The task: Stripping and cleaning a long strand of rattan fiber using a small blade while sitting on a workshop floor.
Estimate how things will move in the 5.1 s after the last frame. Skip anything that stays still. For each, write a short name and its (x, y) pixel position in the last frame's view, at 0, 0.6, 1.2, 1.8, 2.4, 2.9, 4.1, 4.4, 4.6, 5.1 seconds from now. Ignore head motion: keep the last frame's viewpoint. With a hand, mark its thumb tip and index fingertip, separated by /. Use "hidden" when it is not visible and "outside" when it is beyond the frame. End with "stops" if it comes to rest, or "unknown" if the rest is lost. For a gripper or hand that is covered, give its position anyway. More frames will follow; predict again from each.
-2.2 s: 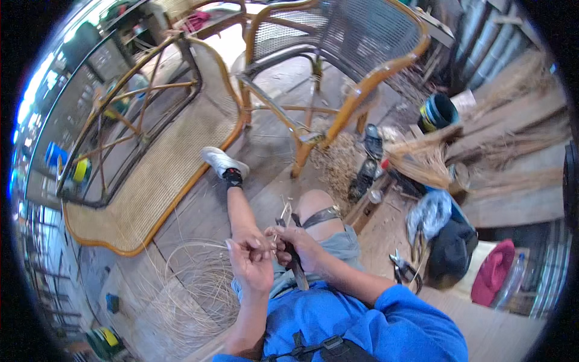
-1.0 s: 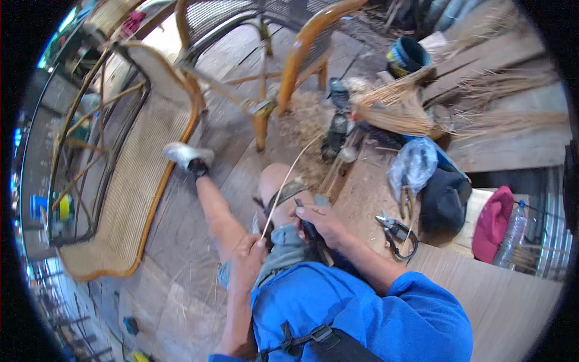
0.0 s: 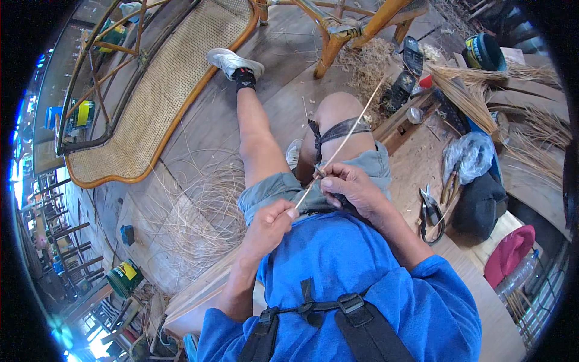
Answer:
long thin rattan strand: (330, 160) (296, 205) (344, 133) (347, 120) (310, 171) (350, 114) (338, 126) (309, 181) (235, 227) (340, 156)
small dark-handled knife: (338, 195) (358, 177) (357, 128) (353, 130) (347, 131) (344, 130) (347, 129) (350, 127) (354, 126) (348, 202)
left hand: (294, 212)/(298, 216) (249, 257)/(254, 260) (338, 146)/(338, 155) (337, 143)/(330, 150) (259, 250)/(256, 259) (326, 139)/(315, 150) (318, 165)/(310, 181) (270, 240)/(262, 251) (236, 258)/(239, 266) (319, 176)/(321, 181)
right hand: (323, 180)/(319, 181) (343, 163)/(338, 162) (358, 132)/(363, 128) (355, 133)/(365, 135) (348, 136)/(358, 135) (345, 138)/(356, 137) (350, 134)/(359, 133) (352, 133)/(361, 132) (354, 132)/(362, 132) (330, 183)/(326, 183)

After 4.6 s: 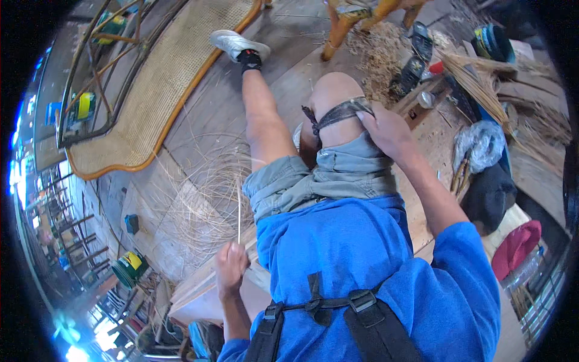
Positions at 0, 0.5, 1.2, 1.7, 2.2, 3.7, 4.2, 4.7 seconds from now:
long thin rattan strand: (240, 213) (351, 138) (346, 139) (337, 151) (308, 198) (195, 245) hidden hidden
small dark-handled knife: (364, 108) (358, 186) (349, 187) (334, 192) (340, 188) (423, 133) (408, 149) (396, 146)
left hand: (241, 246)/(244, 254) (328, 159)/(330, 165) (315, 190)/(319, 199) (310, 193)/(315, 198) (285, 231)/(288, 235) (179, 249)/(180, 247) (256, 191)/(257, 193) (261, 131)/(250, 123)
right hand: (364, 113)/(372, 114) (340, 166)/(335, 167) (334, 171)/(329, 165) (325, 185)/(320, 178) (328, 180)/(328, 181) (413, 96)/(410, 93) (406, 122)/(408, 128) (387, 128)/(388, 137)

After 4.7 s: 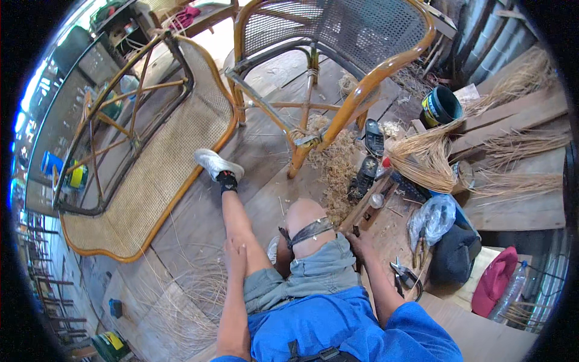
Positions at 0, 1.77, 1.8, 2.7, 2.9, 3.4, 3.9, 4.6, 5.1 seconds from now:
long thin rattan strand: hidden (355, 201) (354, 203) (293, 238) (288, 243) (291, 242) (325, 227) (307, 242) (312, 240)
small dark-handled knife: (357, 244) hidden hidden (371, 227) (371, 229) (374, 229) (319, 265) (366, 235) (370, 232)
left hand: (241, 245)/(231, 238) (276, 226)/(275, 218) (283, 224)/(285, 217) (190, 275)/(185, 281) (195, 281)/(191, 284) (190, 283)/(187, 283) (284, 255)/(288, 248) (255, 277)/(255, 280) (253, 277)/(253, 279)
right hand: (347, 232)/(349, 239) (324, 252)/(321, 245) (309, 264)/(308, 256) (373, 199)/(373, 203) (374, 199)/(373, 202) (378, 196)/(377, 199) (308, 242)/(305, 244) (367, 205)/(363, 205) (373, 205)/(368, 204)

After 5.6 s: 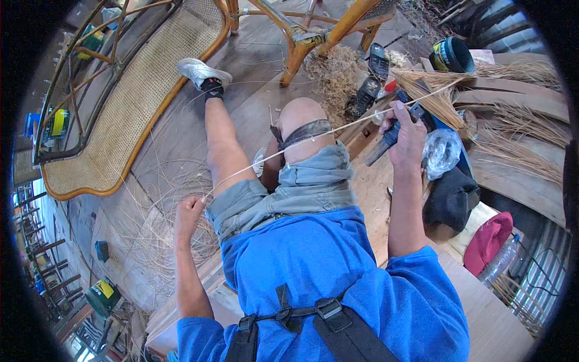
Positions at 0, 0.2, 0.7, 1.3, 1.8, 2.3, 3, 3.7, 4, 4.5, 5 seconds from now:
long thin rattan strand: (303, 141) (303, 141) (294, 140) (279, 151) (281, 149) (318, 129) (311, 156) (297, 159) (295, 169) (298, 155) (297, 157)
small dark-handled knife: (390, 138) (388, 136) (384, 133) (363, 127) (363, 132) (345, 138) (347, 153) (311, 179) (322, 174) (322, 162) (336, 153)
left hand: (204, 198)/(203, 208) (203, 199)/(202, 210) (196, 204)/(198, 210) (188, 219)/(188, 228) (185, 218)/(185, 225) (275, 153)/(277, 148) (280, 192)/(286, 194) (277, 189)/(283, 189) (273, 196)/(277, 198) (270, 181)/(274, 185) (257, 194)/(260, 200)

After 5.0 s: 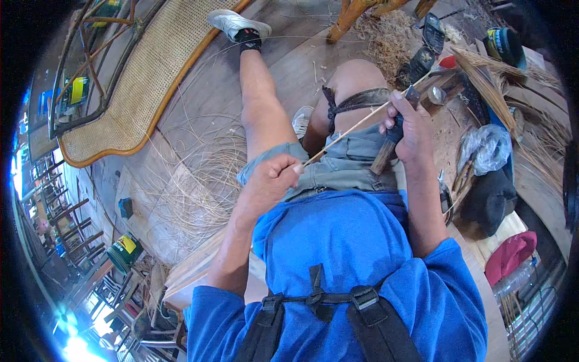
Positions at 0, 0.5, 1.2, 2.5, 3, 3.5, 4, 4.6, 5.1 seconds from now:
long thin rattan strand: (351, 129) (153, 104) (237, 40) (380, 127) (362, 104) (365, 84) (305, 174) (364, 90) (313, 172)
small dark-handled knife: (394, 132) (389, 134) (388, 115) (410, 145) (407, 165) (367, 111) (371, 96) (369, 106) (366, 102)
left hand: (301, 166)/(303, 172) (136, 150)/(125, 148) (278, 52)/(276, 53) (348, 154)/(346, 151) (336, 136)/(335, 144) (343, 121)/(345, 129) (245, 264)/(243, 273) (345, 123)/(346, 133) (259, 244)/(260, 248)
right hand: (395, 95)/(395, 102) (388, 99)/(382, 101) (388, 94)/(384, 102) (411, 106)/(412, 116) (410, 142)/(400, 145) (365, 119)/(374, 113) (372, 106)/(382, 102) (369, 114)/(380, 109) (365, 112)/(377, 103)

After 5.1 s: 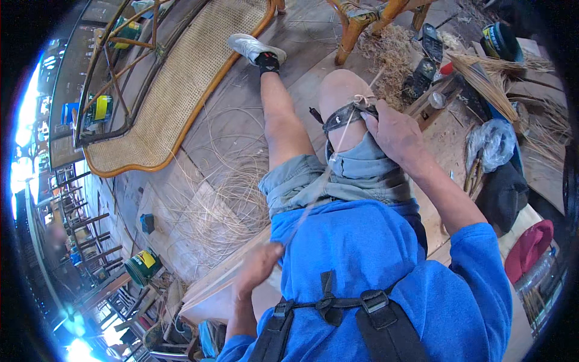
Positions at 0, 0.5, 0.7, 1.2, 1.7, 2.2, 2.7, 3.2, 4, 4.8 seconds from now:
long thin rattan strand: (326, 176) (347, 128) (295, 220) (366, 108) (361, 118) (347, 158) (375, 101) (294, 100) (351, 146) (353, 129)
small dark-handled knife: (368, 110) (369, 108) (381, 108) (375, 116) (388, 109) (382, 109) (376, 119) (392, 108) (379, 109) (370, 114)
left hand: (277, 248)/(278, 254) (337, 148)/(330, 159) (289, 241)/(280, 247) (356, 130)/(347, 141) (347, 141)/(340, 151) (295, 227)/(288, 237) (354, 132)/(348, 147) (231, 268)/(232, 280) (303, 218)/(296, 225) (316, 183)/(310, 200)
right hand: (368, 118)/(378, 110) (370, 116)/(381, 112) (380, 113)/(389, 112) (373, 120)/(387, 120) (389, 112)/(395, 113) (384, 114)/(394, 115) (374, 123)/(388, 122) (390, 112)/(396, 115) (381, 114)/(390, 115) (369, 118)/(383, 119)

